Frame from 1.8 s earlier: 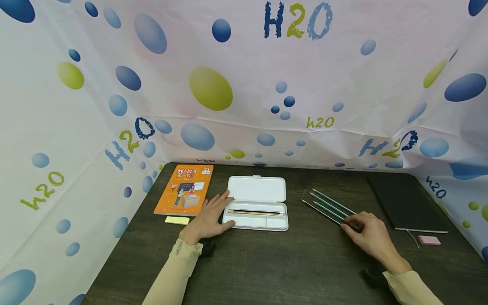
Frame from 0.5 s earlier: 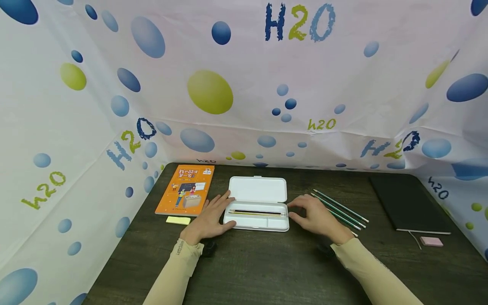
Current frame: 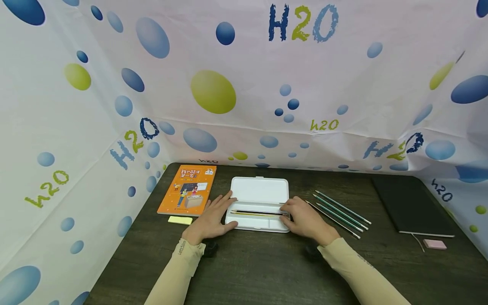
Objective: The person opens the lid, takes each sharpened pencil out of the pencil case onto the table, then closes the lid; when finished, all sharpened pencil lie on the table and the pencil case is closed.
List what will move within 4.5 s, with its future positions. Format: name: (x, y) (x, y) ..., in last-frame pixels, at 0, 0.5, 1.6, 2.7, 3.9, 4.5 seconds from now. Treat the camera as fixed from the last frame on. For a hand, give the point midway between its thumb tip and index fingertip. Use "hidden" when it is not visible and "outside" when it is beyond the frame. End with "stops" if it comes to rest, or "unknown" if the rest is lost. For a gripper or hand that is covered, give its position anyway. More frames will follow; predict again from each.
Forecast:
black pencil: (258, 213) (260, 211) (266, 209) (312, 211) (329, 222) (329, 221)
right hand: (279, 216) (278, 217) (283, 213) (332, 216) (349, 239) (349, 239)

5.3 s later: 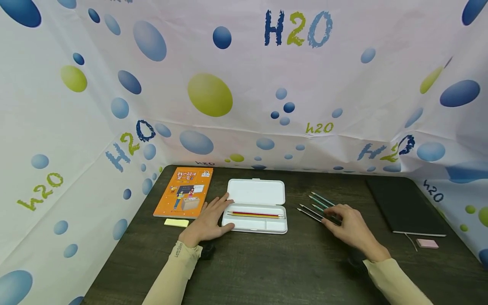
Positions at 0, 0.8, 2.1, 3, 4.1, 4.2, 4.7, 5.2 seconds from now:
red pencil: (255, 213) (255, 213) (259, 212) (262, 212) (297, 212) (306, 213) (325, 221) (325, 226)
right hand: (322, 218) (275, 217) (274, 218) (277, 216) (316, 218) (324, 219) (343, 227) (345, 239)

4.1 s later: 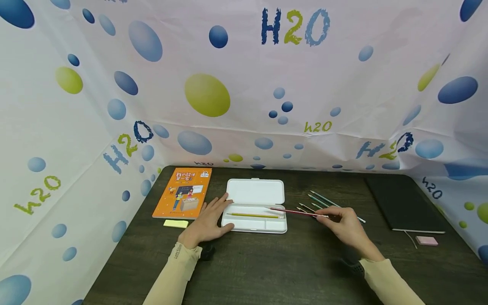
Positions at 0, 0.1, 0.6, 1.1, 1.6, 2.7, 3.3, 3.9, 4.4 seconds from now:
red pencil: (297, 212) (305, 213) (324, 220) (325, 225) (321, 226) (334, 230) stops
right hand: (316, 217) (323, 218) (343, 226) (345, 238) (343, 241) (322, 220) (289, 212) (273, 219) (274, 220)

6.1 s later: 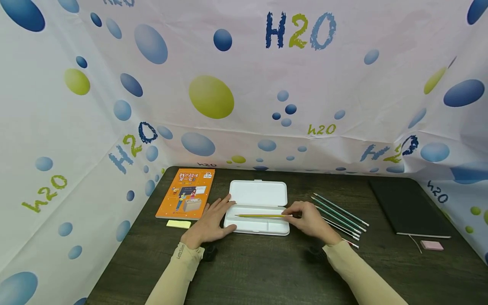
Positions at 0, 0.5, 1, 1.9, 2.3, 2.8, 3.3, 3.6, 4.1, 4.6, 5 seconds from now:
yellow pencil: (264, 216) (272, 217) (292, 216) (327, 232) (325, 234) (325, 234) (350, 249) stops
right hand: (282, 218) (291, 220) (314, 222) (349, 244) (345, 249) (345, 248) (342, 240) (331, 229) (299, 217) (278, 221) (278, 223)

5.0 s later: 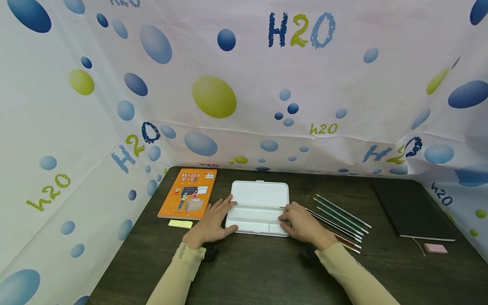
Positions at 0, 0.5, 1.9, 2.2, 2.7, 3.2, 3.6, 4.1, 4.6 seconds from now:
yellow pencil: hidden hidden (262, 217) (268, 217) (292, 218) (326, 227) (331, 237) (328, 238) (326, 236)
right hand: (279, 223) (281, 224) (281, 220) (286, 220) (312, 226) (346, 239) (351, 249) (349, 255) (348, 256)

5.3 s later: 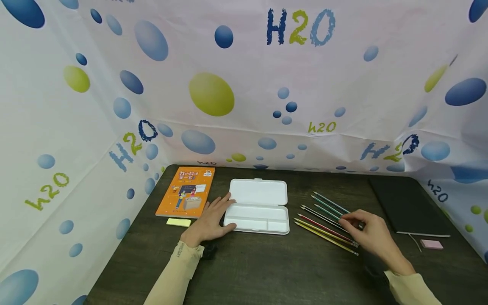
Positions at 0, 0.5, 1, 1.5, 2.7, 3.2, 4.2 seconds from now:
white pencil case: (258, 207) (258, 207) (258, 207) (257, 206) (256, 211) (256, 217) (257, 218)
right hand: (340, 223) (304, 198) (287, 180) (283, 180) (286, 195) (284, 210) (281, 221)

